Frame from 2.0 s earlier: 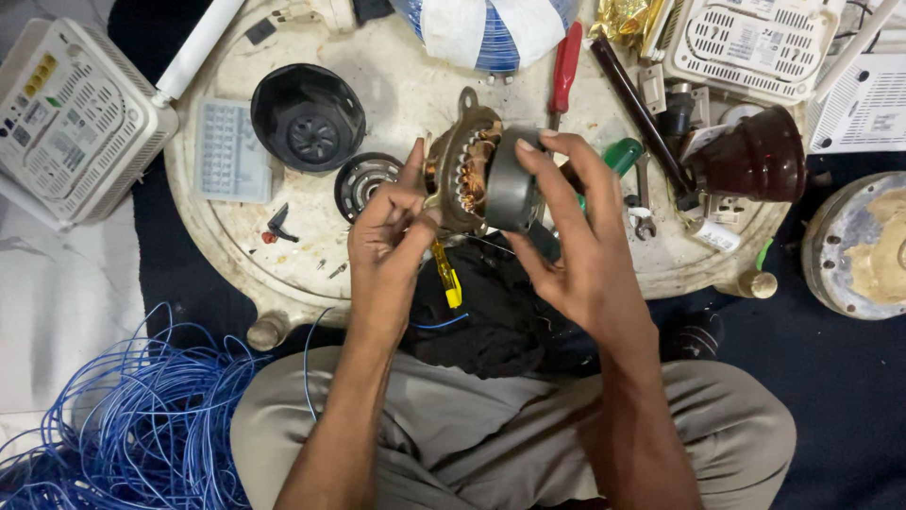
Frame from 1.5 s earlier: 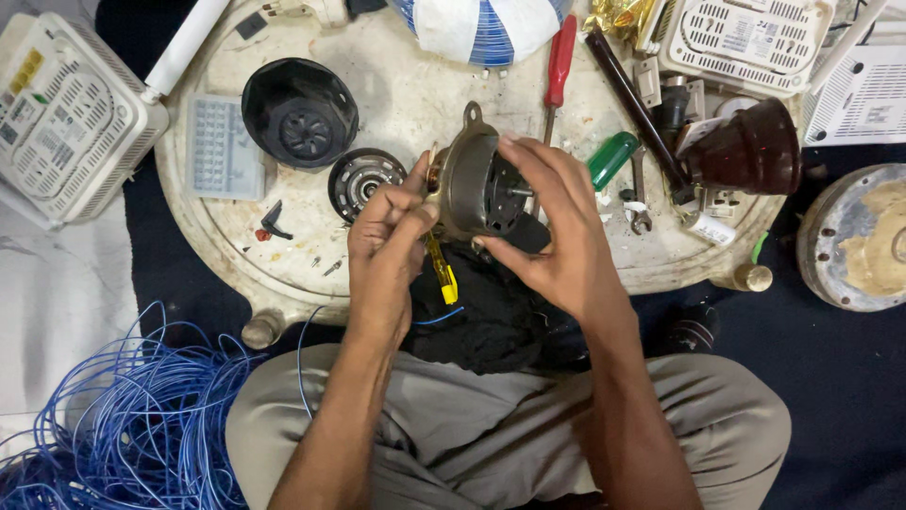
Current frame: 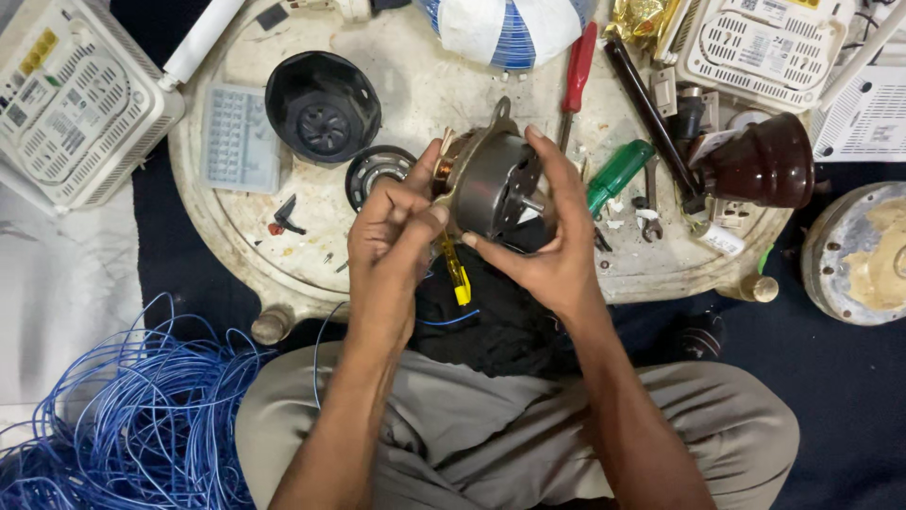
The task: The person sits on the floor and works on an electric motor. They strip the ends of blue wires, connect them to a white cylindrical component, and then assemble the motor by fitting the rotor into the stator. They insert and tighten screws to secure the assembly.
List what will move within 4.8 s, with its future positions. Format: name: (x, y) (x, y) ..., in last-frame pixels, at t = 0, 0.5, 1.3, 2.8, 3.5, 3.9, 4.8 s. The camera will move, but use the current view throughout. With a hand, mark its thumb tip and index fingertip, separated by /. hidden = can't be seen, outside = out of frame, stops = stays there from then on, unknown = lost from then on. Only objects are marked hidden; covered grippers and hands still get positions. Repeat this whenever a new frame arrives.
motor stator with brass mounting frame: (464, 170) (473, 179) (482, 183) (492, 180) (492, 176) (510, 175) (494, 172)
gray metal motor end cover: (501, 188) (508, 211) (511, 226) (517, 216) (517, 208) (526, 218) (520, 208)
left hand: (438, 209)/(420, 221) (408, 208)/(400, 205) (415, 218)/(404, 215) (419, 207)/(424, 210) (419, 207)/(426, 203) (427, 204)/(434, 198) (430, 205)/(434, 202)
right hand: (466, 238)/(533, 131) (476, 253)/(549, 153) (495, 256)/(541, 191) (457, 237)/(582, 177) (461, 228)/(580, 171) (460, 241)/(585, 185) (459, 239)/(585, 162)

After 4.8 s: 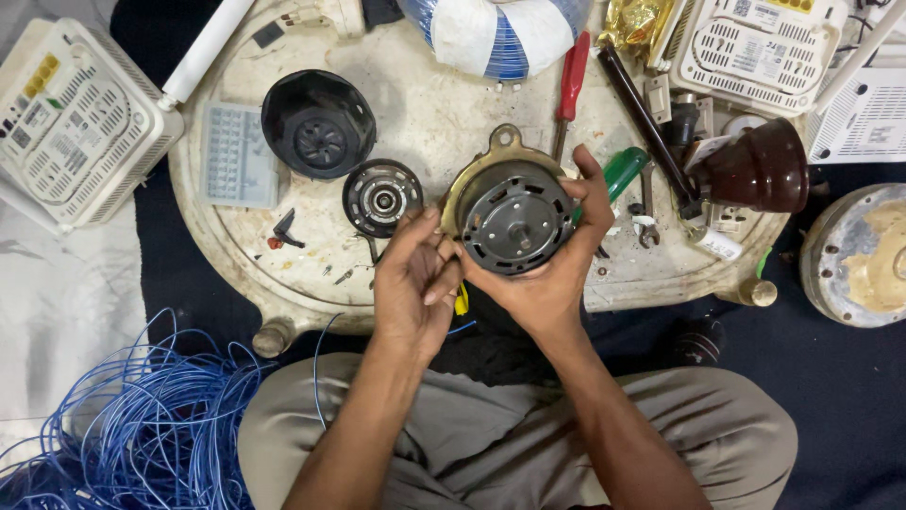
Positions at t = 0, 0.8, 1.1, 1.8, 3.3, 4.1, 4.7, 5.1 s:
motor stator with brass mounting frame: (490, 184) (532, 181) (553, 183) (547, 189) (548, 200) stops
gray metal motor end cover: (515, 220) (564, 200) (586, 205) (580, 209) (594, 185) (597, 183) (586, 182) (588, 182)
black metal motor end cover with bearing: (382, 197) (382, 197) (382, 197) (381, 198) (417, 208) (435, 207) (467, 224) (468, 244)
left hand: (427, 217)/(430, 213) (468, 198)/(490, 178) (497, 213)/(512, 183) (385, 245)/(388, 224) (460, 244)/(427, 183) (456, 255)/(399, 167) (473, 274)/(446, 186) (491, 280)/(442, 187)
right hand: (456, 250)/(578, 174) (505, 233)/(591, 158) (529, 238)/(607, 167) (516, 242)/(610, 170) (600, 211)/(527, 172) (615, 216)/(521, 181) (599, 207)/(521, 175) (606, 210)/(522, 178)

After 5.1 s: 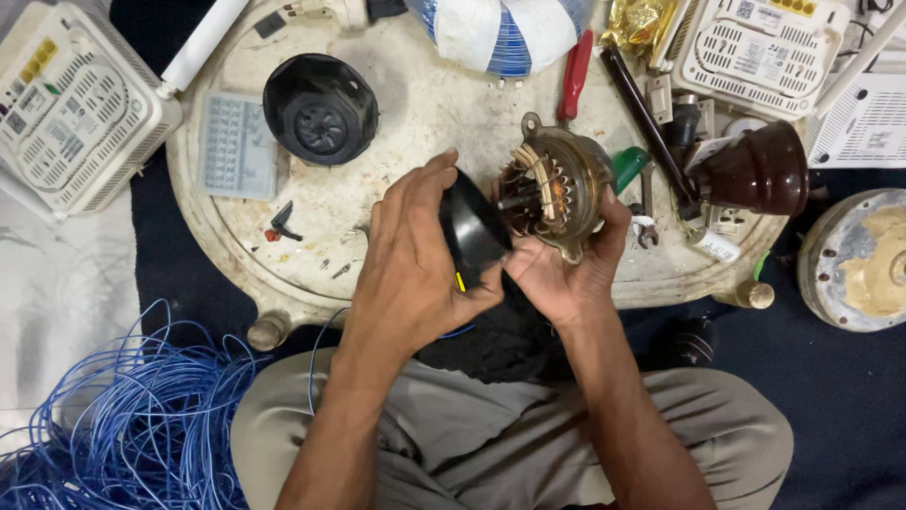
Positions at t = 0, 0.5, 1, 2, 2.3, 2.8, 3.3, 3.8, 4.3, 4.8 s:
gray metal motor end cover: (595, 167) (574, 171) hidden hidden hidden hidden hidden hidden hidden hidden
black metal motor end cover with bearing: (474, 227) (492, 218) (504, 216) (502, 224) (507, 221) (515, 224) stops
left hand: (496, 264)/(450, 167) (521, 267)/(463, 158) (534, 271)/(477, 154) (539, 276)/(459, 179) (541, 273)/(479, 172) (530, 283)/(488, 188) (539, 284)/(489, 181) (552, 280)/(486, 169) (555, 283)/(486, 166) (555, 282)/(500, 176)
right hand: (612, 195)/(528, 163) (589, 197)/(529, 177) (602, 199)/(524, 187) (601, 214)/(527, 211) (606, 206)/(524, 194) (606, 209)/(517, 200) (610, 208)/(528, 198) (609, 206)/(536, 195) (617, 202)/(535, 206) (618, 217)/(526, 196)

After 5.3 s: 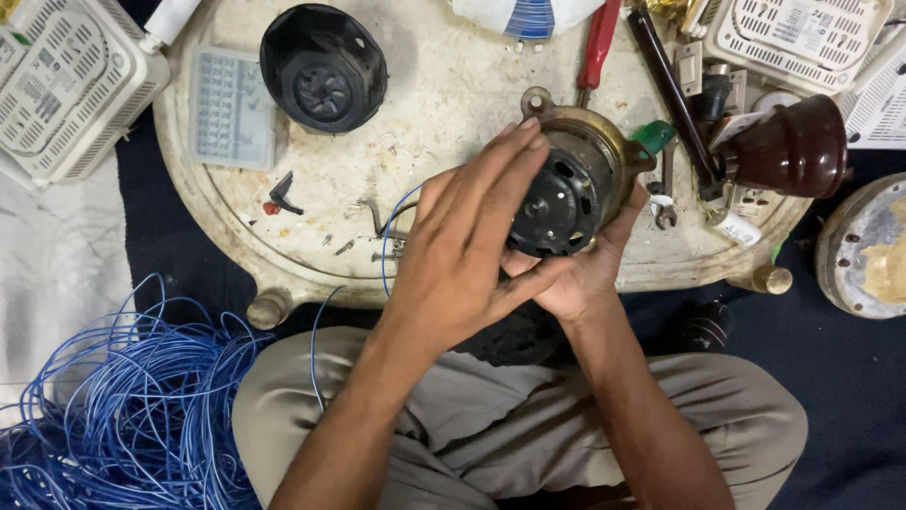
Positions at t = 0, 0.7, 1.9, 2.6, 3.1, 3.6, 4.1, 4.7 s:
motor stator with brass mounting frame: (595, 162) (596, 168) (578, 168) (559, 168) (562, 175) (553, 178) (552, 181) (555, 188)
gray metal motor end cover: hidden hidden (608, 150) (586, 153) (588, 156) (581, 164) (580, 164) (582, 170)
black metal motor end cover with bearing: (558, 198) (561, 200) (535, 185) (531, 190) (534, 196) (524, 195) (528, 200) (519, 199)
left hand: (579, 267)/(535, 140) (559, 264)/(563, 150) (533, 254)/(522, 135) (534, 258)/(527, 145) (536, 260)/(516, 145) (529, 265)/(495, 137) (532, 264)/(517, 154) (565, 263)/(469, 129)
right hand: (646, 191)/(556, 175) (650, 192)/(556, 174) (631, 181)/(541, 146) (614, 188)/(536, 151) (619, 193)/(542, 165) (635, 172)/(548, 147) (639, 173)/(547, 149) (626, 172)/(558, 153)

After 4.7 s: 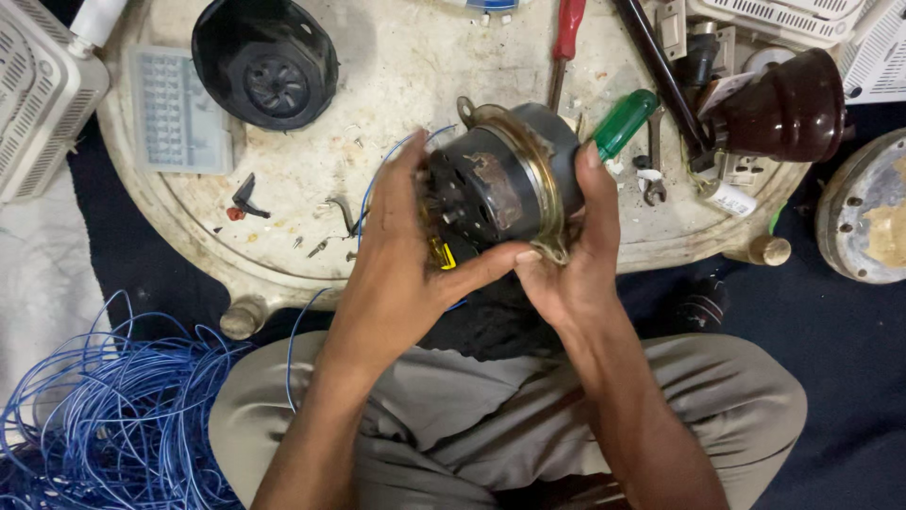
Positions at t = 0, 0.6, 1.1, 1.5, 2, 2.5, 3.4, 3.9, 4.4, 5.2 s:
motor stator with brass mounting frame: (524, 173) (525, 182) (542, 181) (547, 186) (547, 192) (548, 187) (548, 182) (547, 180) (537, 184) (542, 175)
gray metal motor end cover: (552, 152) (553, 163) (578, 162) (581, 167) (583, 178) hidden hidden hidden hidden hidden
black metal motor end cover with bearing: (481, 188) (482, 194) (502, 207) (501, 205) (497, 211) (500, 217) (525, 225) stops
left hand: (534, 254)/(423, 114) (545, 270)/(445, 114) (539, 275)/(506, 147) (546, 289)/(461, 112) (545, 290)/(467, 132) (541, 282)/(498, 141) (547, 284)/(490, 152) (551, 284)/(492, 154) (565, 273)/(464, 159) (553, 275)/(465, 149)
right hand: (597, 151)/(526, 134) (611, 194)/(554, 128) (635, 190)/(558, 150) (625, 180)/(561, 143) (600, 222)/(555, 167) (605, 167)/(525, 146) (610, 168)/(518, 154) (614, 168)/(516, 154) (602, 167)/(497, 155) (613, 169)/(520, 164)

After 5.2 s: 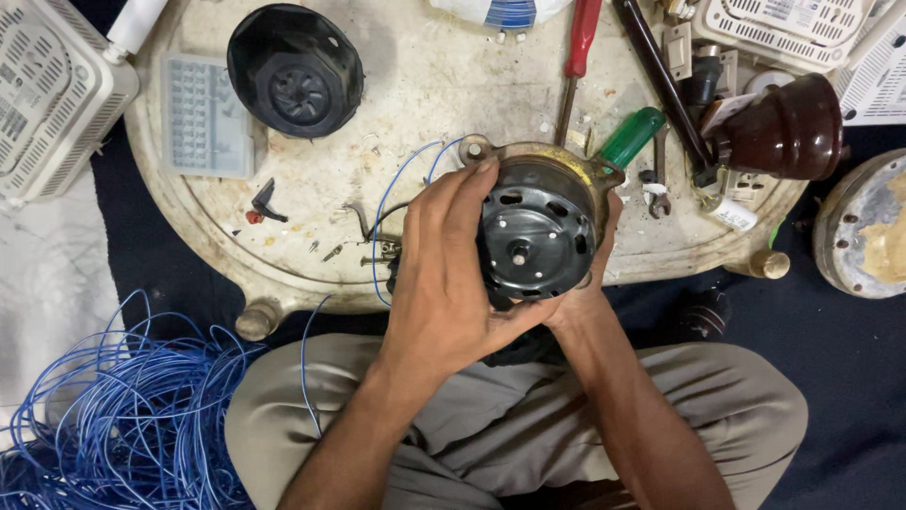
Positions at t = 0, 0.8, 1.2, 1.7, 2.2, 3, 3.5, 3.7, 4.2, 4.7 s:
motor stator with brass mounting frame: (549, 191) (546, 184) (561, 184) (557, 182) (568, 172) (581, 169) (583, 170) (588, 164) (574, 164) (560, 173)
black metal motor end cover with bearing: (532, 238) (534, 220) (551, 192) (537, 185) (561, 167) (573, 161) (575, 158) (579, 150) (564, 152) (545, 167)
left hand: (561, 288)/(481, 166) (537, 281)/(453, 158) (391, 171)/(396, 156) (386, 157)/(411, 151) (355, 151)/(370, 143) (419, 171)/(419, 145) (450, 212)/(452, 194) (421, 216)/(416, 196) (431, 220)/(427, 193) (444, 182)/(429, 137)
right hand: (616, 186)/(526, 179) (623, 182)/(518, 167) (647, 172)/(500, 156) (626, 162)/(502, 149) (648, 164)/(526, 137) (657, 159)/(538, 134) (663, 157)/(543, 126) (670, 161)/(550, 122) (653, 154)/(533, 128) (634, 161)/(520, 140)

